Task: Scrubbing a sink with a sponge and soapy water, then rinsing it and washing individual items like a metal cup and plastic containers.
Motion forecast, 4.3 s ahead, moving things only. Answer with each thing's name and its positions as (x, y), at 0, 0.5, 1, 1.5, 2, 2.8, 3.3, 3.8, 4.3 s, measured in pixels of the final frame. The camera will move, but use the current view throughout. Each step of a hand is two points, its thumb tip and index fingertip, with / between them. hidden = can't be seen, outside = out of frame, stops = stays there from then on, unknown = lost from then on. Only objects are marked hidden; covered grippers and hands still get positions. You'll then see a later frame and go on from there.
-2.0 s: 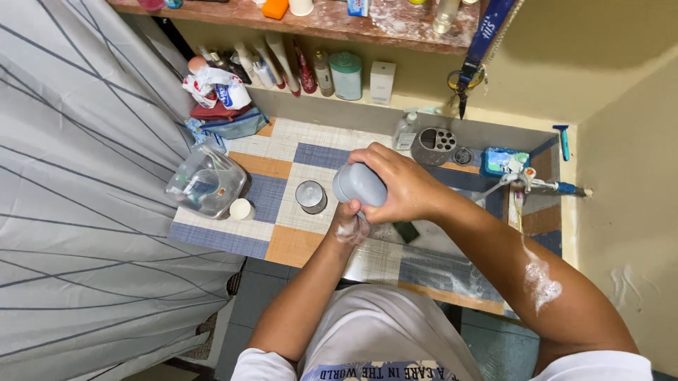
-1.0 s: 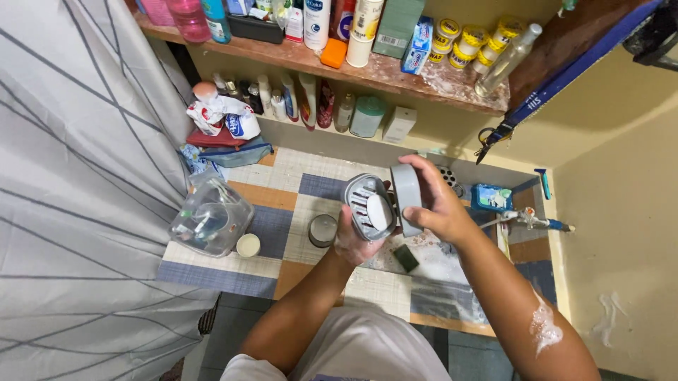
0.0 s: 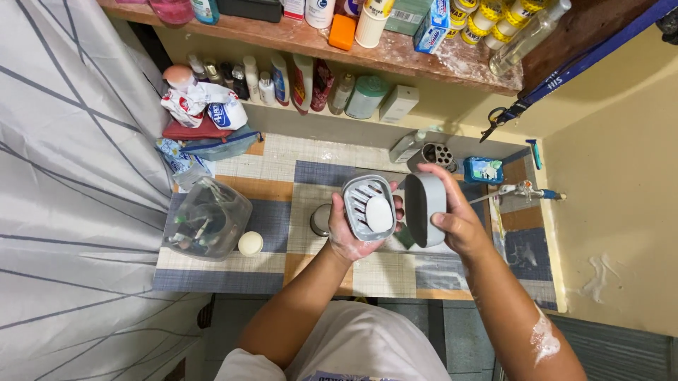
gray soap case lid: (425, 210) (391, 206) (385, 201) (398, 193) (460, 103) (465, 60) (456, 68) stops
gray slotted soap case base: (370, 207) (373, 203) (370, 200) (384, 193) (448, 111) (463, 72) (454, 83) stops
left hand: (329, 193)/(394, 186) (368, 207)/(394, 187) (356, 197)/(376, 168) (363, 180)/(381, 161) (443, 124)/(435, 110) (441, 84)/(433, 74) (358, 173)/(352, 159) (336, 240)/(311, 210) (338, 237)/(318, 211)
right hand: (436, 219)/(423, 166) (380, 226)/(398, 176) (374, 218)/(397, 168) (387, 225)/(418, 171) (472, 135)/(486, 73) (469, 88)/(480, 54) (437, 156)/(439, 145) (399, 231)/(399, 226) (415, 171)/(422, 166)

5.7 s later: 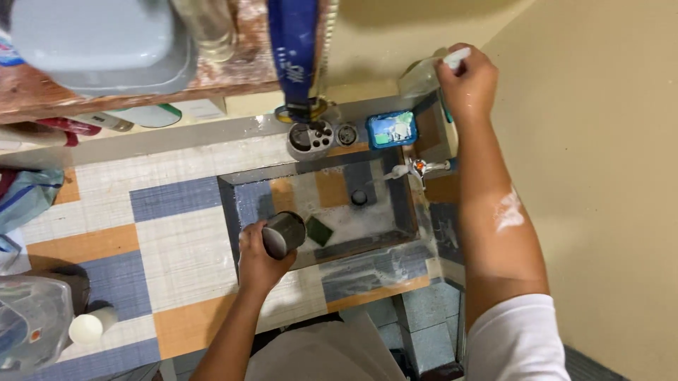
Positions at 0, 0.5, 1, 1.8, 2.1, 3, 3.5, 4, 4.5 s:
metal cup: (283, 234) (299, 232) (302, 233) (299, 231) (294, 234) (202, 253) (182, 263) (184, 260) (188, 261)
clear pump bottle: (426, 74) (437, 71) (437, 63) (441, 66) (433, 65) (267, 123) (265, 106) (267, 105) (248, 103)
left hand: (293, 251)/(262, 220) (303, 252)/(276, 220) (305, 253)/(277, 221) (304, 252)/(275, 220) (302, 253)/(273, 222) (241, 264)/(207, 238) (228, 270)/(190, 248) stops
right hand: (439, 62)/(451, 53) (432, 78)/(464, 67) (420, 91)/(418, 90) (416, 84)/(449, 80) (411, 77)/(442, 65) (241, 127)/(279, 113) (247, 107)/(274, 87) (260, 120)/(272, 99) (239, 120)/(250, 95)

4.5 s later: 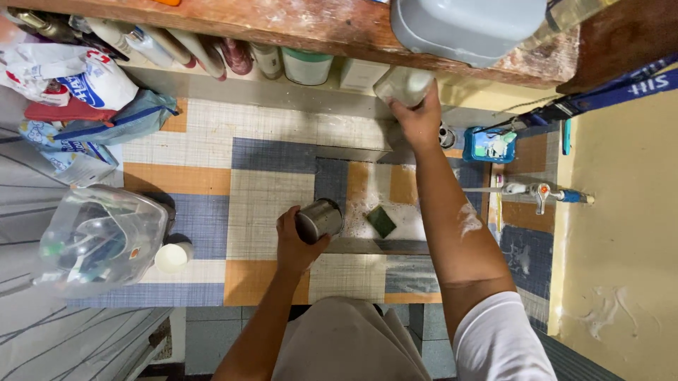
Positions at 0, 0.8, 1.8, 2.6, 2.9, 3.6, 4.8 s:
metal cup: (319, 220) (316, 227) (324, 227) (340, 226) (341, 225) (341, 216) (338, 221)
clear pump bottle: (404, 85) (363, 126) (465, 138) (458, 93) (440, 88) (493, 199) outside
left hand: (328, 238)/(298, 206) (325, 243)/(295, 214) (333, 242)/(303, 215) (349, 241)/(319, 212) (350, 241)/(321, 211) (349, 233)/(315, 201) (341, 241)/(316, 201)
right hand: (389, 99)/(410, 77) (378, 148)/(379, 128) (480, 159)/(480, 147) (467, 92)/(459, 90) (466, 81)/(466, 87) (467, 205)/(484, 204) (642, 51)/(672, 97)

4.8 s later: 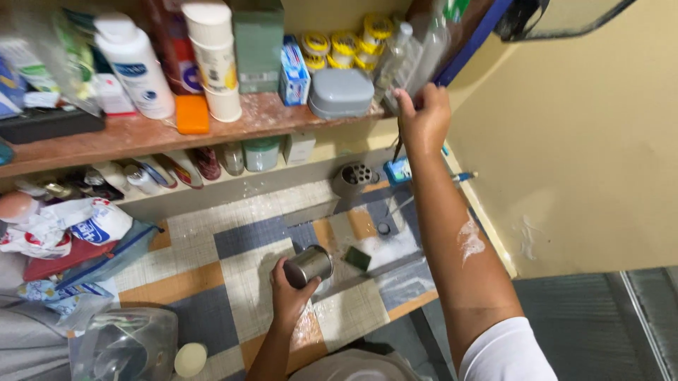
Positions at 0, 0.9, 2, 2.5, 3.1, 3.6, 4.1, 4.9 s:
metal cup: (308, 266) (323, 268) (321, 264) (335, 268) (392, 236) (377, 237) (385, 223) (384, 230)
clear pump bottle: (426, 58) (399, 63) (405, 68) hidden hidden hidden hidden hidden
gray toothbrush holder: (354, 179) (354, 179) (354, 179) (354, 179) (354, 179) (354, 179) (344, 187) (340, 184)
left hand: (317, 280)/(284, 258) (344, 279)/(307, 260) (341, 276)/(304, 257) (347, 265)/(321, 263) (396, 227)/(390, 237) (394, 240)/(371, 222) (339, 212)/(335, 194) (318, 209)/(326, 203)
right hand: (397, 92)/(419, 103) (398, 107)/(382, 130) (394, 106)/(387, 129) (429, 203)/(432, 199) (431, 192)/(431, 180) (398, 229)/(395, 230) (394, 227)/(394, 227) (400, 221)/(398, 222)

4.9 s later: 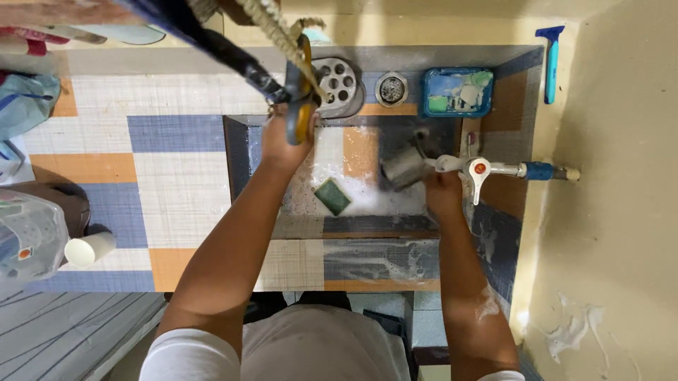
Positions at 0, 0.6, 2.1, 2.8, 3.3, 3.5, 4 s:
metal cup: (407, 166) (412, 149) stops
gray toothbrush holder: (333, 88) (277, 176) (278, 187) (270, 184) (270, 187) (270, 183) (270, 189)
green and yellow sponge: (333, 196) (333, 196) (291, 178) (300, 175) (319, 202) (317, 197) (291, 177)
left hand: (285, 122)/(301, 115) (269, 190)/(263, 186) (291, 219)/(291, 209) (285, 217)/(287, 209) (283, 220)/(289, 208) (283, 213)/(287, 208) (292, 214)/(274, 179)
right hand: (428, 170)/(426, 168) (380, 189)/(388, 177) (296, 188)/(296, 188) (303, 174)/(302, 177) (327, 187)/(326, 188) (325, 189)/(325, 191) (299, 187)/(295, 179)

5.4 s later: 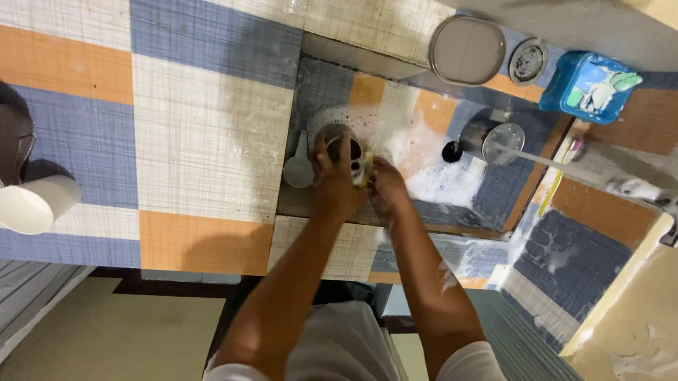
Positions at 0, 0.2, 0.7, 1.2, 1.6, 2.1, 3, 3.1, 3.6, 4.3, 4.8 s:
gray toothbrush holder: (343, 151) (340, 150) (344, 154) (337, 155) (346, 163) (345, 174) (398, 211) (414, 218) (439, 210) (447, 258) (444, 228)
green and yellow sponge: (366, 168) (363, 166) (363, 167) (357, 162) (352, 166) (354, 155) (421, 241) (432, 251) (388, 312) (393, 316) hidden
left hand: (371, 191)/(349, 132) (366, 181)/(344, 133) (357, 197)/(358, 135) (354, 182)/(334, 131) (344, 190)/(333, 137) (346, 198)/(337, 151) (391, 203)/(388, 143) (403, 215)/(402, 154) (405, 177)/(427, 193) (412, 241)/(440, 224) (417, 239)/(420, 189)
right hand: (370, 165)/(366, 158) (364, 169)/(361, 163) (369, 169)/(365, 162) (363, 170)/(360, 155) (352, 177)/(354, 163) (350, 168)/(345, 163) (412, 199)/(396, 186) (438, 205)/(425, 193) (361, 313)/(374, 294) (398, 312)/(387, 282) (376, 287)/(387, 263)

